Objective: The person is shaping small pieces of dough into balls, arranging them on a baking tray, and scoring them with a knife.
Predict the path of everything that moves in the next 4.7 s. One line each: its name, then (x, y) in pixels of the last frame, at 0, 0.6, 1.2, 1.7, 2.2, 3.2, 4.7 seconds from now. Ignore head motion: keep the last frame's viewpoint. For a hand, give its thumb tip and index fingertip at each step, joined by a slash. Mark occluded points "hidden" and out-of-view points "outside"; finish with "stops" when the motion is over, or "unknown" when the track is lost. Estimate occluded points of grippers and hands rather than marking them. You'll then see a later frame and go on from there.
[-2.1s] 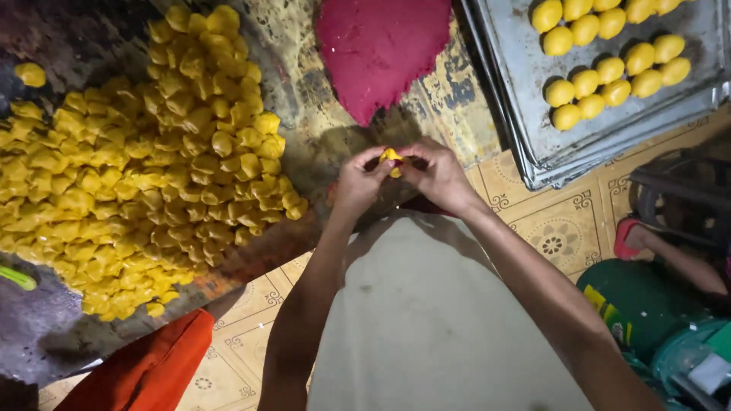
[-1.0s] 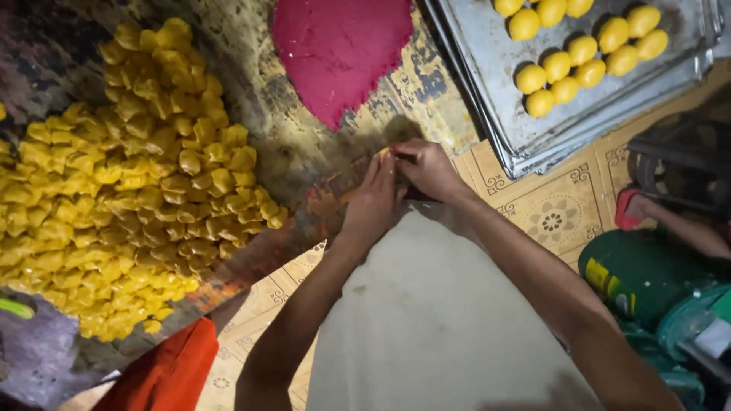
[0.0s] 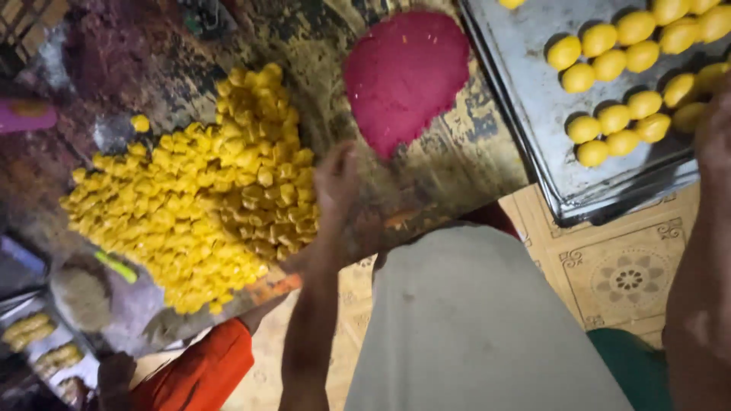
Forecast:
large magenta dough mound: (407, 78) (407, 78) (407, 78) (407, 78) (407, 78) (407, 78) (369, 35)
yellow dough ball: (713, 78) (729, 56) stops
yellow dough ball: hidden (372, 180) (384, 175) (425, 176) (426, 173) (451, 178) outside
small piece of magenta filling: hidden hidden (396, 168) (427, 178) hidden hidden hidden
left hand: (351, 159)/(352, 146) (371, 181)/(361, 172) (385, 179)/(382, 174) (432, 183)/(425, 170) (430, 187)/(428, 170) (430, 162)/(436, 149) (361, 23)/outside
right hand: (728, 86)/(688, 89) (426, 148)/(422, 141) (408, 175)/(406, 171) (432, 179)/(429, 174) (436, 182)/(430, 176) (447, 186)/(454, 179) outside

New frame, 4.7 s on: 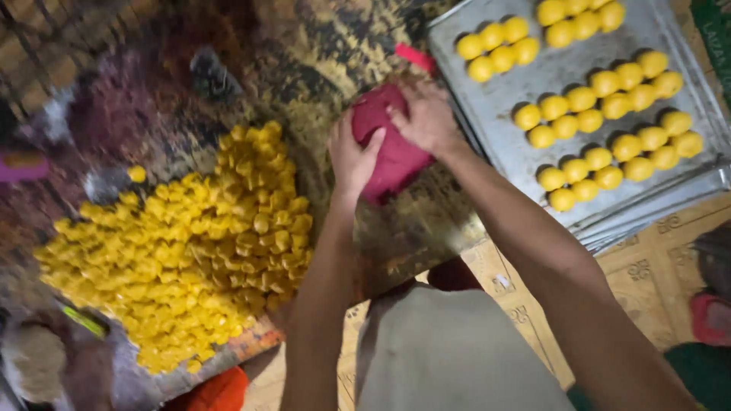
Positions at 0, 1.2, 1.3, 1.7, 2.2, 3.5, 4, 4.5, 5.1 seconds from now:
metal baking tray: (577, 97) (577, 97) (577, 97) (578, 80) (535, 103) (304, 226) stops
large magenta dough mound: (391, 143) (326, 177) (327, 181) (186, 249) stops
red-handled knife: (420, 62) (384, 65) (380, 65) (529, 217) (604, 226) (381, 224) (395, 262) (377, 239) (368, 230)
left hand: (384, 133)/(353, 111) (316, 178)/(292, 158) (318, 183)/(292, 161) (436, 116)/(430, 107) (411, 120)/(420, 111) (358, 212)/(350, 185) (360, 213)/(352, 187) (357, 216)/(346, 192) (355, 219)/(347, 197)
right hand: (387, 111)/(397, 82) (392, 63)/(388, 38) (373, 87)/(374, 52) (515, 237)/(527, 211) (629, 210)/(618, 193) (365, 225)/(361, 195) (375, 271)/(379, 254) (363, 241)/(353, 208) (355, 233)/(346, 203)

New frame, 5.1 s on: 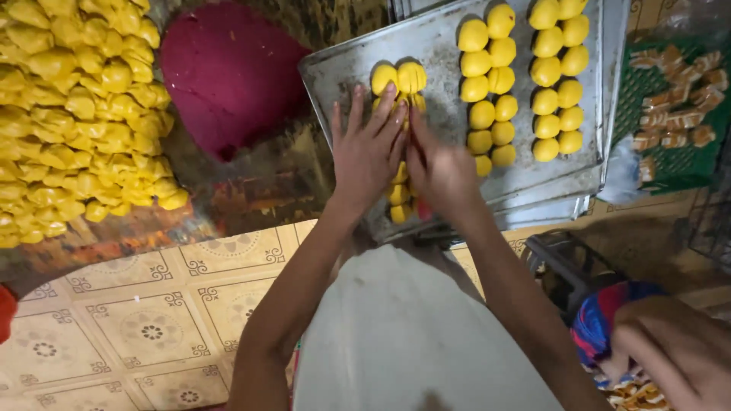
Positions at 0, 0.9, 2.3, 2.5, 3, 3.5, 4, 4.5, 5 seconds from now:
red-handled knife: (413, 148) (404, 150) (419, 185) (414, 195) (406, 180) (419, 197) (416, 218) (401, 192) (396, 195)
left hand: (405, 131)/(404, 100) (386, 128)/(383, 98) (399, 166)/(401, 138) (399, 164)/(390, 134) (395, 156)/(386, 129) (392, 164)/(389, 136) (394, 175)/(391, 149) (393, 180)/(381, 149) (381, 166)/(377, 141)
right hand: (410, 147)/(411, 107) (396, 149)/(398, 103) (414, 187)/(407, 153) (415, 196)/(405, 165) (397, 168)/(399, 139) (417, 198)/(411, 172) (412, 223)/(404, 190) (399, 196)/(394, 165) (392, 198)/(385, 158)

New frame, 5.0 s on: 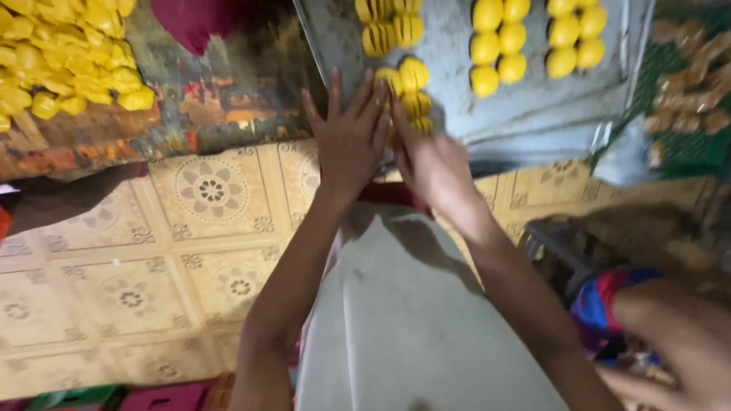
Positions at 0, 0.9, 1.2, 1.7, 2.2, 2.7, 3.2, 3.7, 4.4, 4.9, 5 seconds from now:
red-handled knife: (402, 148) (381, 161) (460, 119) (520, 20) (527, 88) (512, 24) (506, 42) (506, 35) (488, 30) (502, 28) (485, 24)
left hand: (389, 114)/(388, 83) (377, 118)/(373, 88) (370, 107)/(365, 76) (502, 13)/outside (493, 17)/outside (495, 12)/outside outside (483, 7)/outside outside (474, 2)/outside outside
right hand: (397, 151)/(395, 105) (383, 161)/(382, 112) (455, 139)/(455, 117) (521, 20)/outside (527, 92)/(518, 50) (513, 26)/outside (512, 52)/outside (506, 33)/outside (488, 35)/outside (501, 34)/outside (478, 23)/outside

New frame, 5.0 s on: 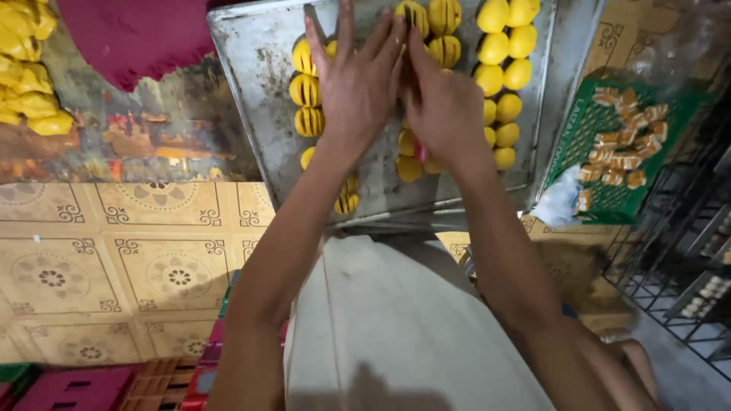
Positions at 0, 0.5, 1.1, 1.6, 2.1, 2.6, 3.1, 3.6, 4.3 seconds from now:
red-handled knife: (412, 86) (447, 166) (423, 170) (414, 138) (413, 135) (420, 159) (415, 215) (399, 145) (395, 143)
left hand: (402, 52)/(399, 18) (390, 75)/(390, 42) (401, 108)/(398, 73) (402, 110)/(397, 74) (401, 98)/(398, 63) (394, 125)/(392, 95) (393, 129)/(389, 100) (391, 123)/(388, 94) (386, 113)/(385, 84)
right hand: (406, 84)/(417, 30) (448, 175)/(454, 128) (422, 176)/(414, 122) (414, 140)/(414, 98) (412, 135)/(416, 89) (418, 165)/(425, 118) (416, 212)/(408, 164) (396, 146)/(397, 102) (392, 144)/(395, 99)

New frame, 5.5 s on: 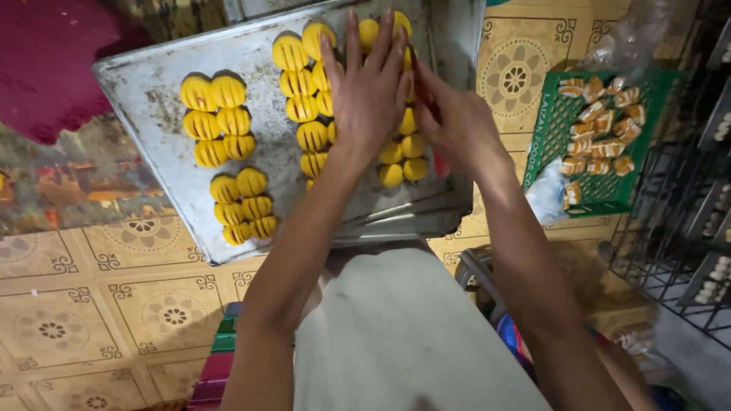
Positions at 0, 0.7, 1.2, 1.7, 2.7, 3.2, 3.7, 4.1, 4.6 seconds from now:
red-handled knife: (423, 97) (420, 87) (407, 77) (426, 148) (395, 84) (387, 74) (416, 175) (422, 153) (426, 214)
left hand: (408, 72)/(400, 29) (404, 55)/(396, 24) (394, 55)/(392, 15) (392, 81)/(388, 47) (376, 46)/(364, 9) (376, 57)/(369, 23) (371, 91)/(364, 60) (402, 134)/(397, 104) (403, 145)/(397, 114)
right hand: (422, 110)/(420, 64) (420, 100)/(416, 48) (408, 80)/(403, 26) (427, 156)/(417, 113) (399, 96)/(385, 47) (387, 83)/(382, 26) (420, 184)/(417, 133) (417, 156)/(425, 115) (427, 223)/(415, 178)

